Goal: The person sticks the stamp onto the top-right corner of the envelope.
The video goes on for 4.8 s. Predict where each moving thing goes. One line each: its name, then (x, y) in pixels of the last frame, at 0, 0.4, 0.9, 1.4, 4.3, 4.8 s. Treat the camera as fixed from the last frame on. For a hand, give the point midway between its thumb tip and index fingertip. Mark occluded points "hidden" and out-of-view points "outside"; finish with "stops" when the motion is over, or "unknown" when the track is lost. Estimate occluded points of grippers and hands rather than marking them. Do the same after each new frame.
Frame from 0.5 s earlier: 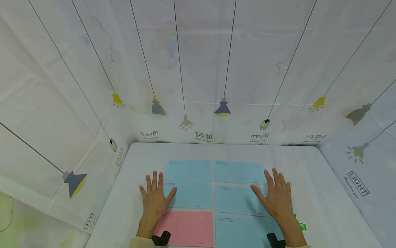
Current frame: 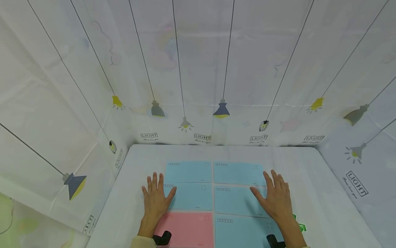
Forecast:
right hand: (261, 179) (264, 180) (271, 184) (279, 190) unknown

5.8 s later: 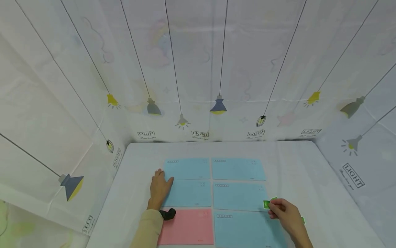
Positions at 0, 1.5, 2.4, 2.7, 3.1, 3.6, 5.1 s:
green postage stamp: (267, 205) (207, 162) (201, 162) stops
right hand: (273, 202) (214, 161) (208, 160) (208, 160) (208, 160) (204, 160) (235, 166)

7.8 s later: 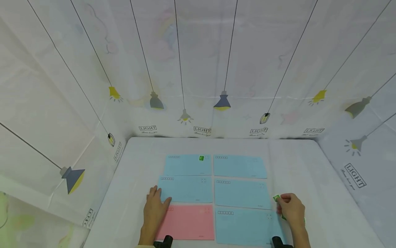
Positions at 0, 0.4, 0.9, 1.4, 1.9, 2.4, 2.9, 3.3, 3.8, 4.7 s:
green postage stamp: (277, 198) (279, 198) (272, 185) (238, 173) (211, 174) (199, 179) stops
right hand: (284, 196) (287, 195) (278, 182) (244, 170) (217, 171) (205, 175) (204, 176) (204, 176) (204, 176) (221, 175)

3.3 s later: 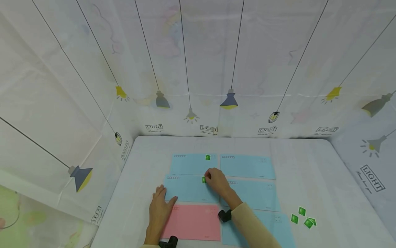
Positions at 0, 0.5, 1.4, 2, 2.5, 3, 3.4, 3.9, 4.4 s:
left hand: (176, 191) (176, 191) (176, 192) (175, 191) (171, 196) (172, 216) (175, 222) stops
right hand: (210, 176) (210, 176) (227, 176) (259, 188) (289, 203) (292, 212) (293, 215) stops

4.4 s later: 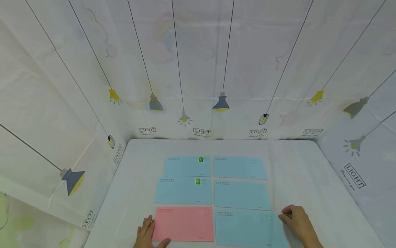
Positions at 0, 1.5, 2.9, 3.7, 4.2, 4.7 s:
green postage stamp: hidden (266, 201) (202, 210) stops
right hand: (284, 213) (271, 198) (208, 205) (207, 207) (206, 207) (214, 201)

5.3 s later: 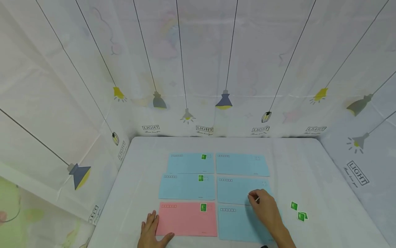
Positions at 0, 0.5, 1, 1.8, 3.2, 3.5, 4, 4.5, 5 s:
green postage stamp: (295, 206) (294, 205) (294, 205) (293, 204) (280, 202) (270, 207) (265, 211) stops
left hand: (172, 221) (171, 221) (190, 214) (232, 230) stops
right hand: (253, 195) (289, 200) (297, 203) (296, 203) (287, 200) (277, 205) (272, 210) stops

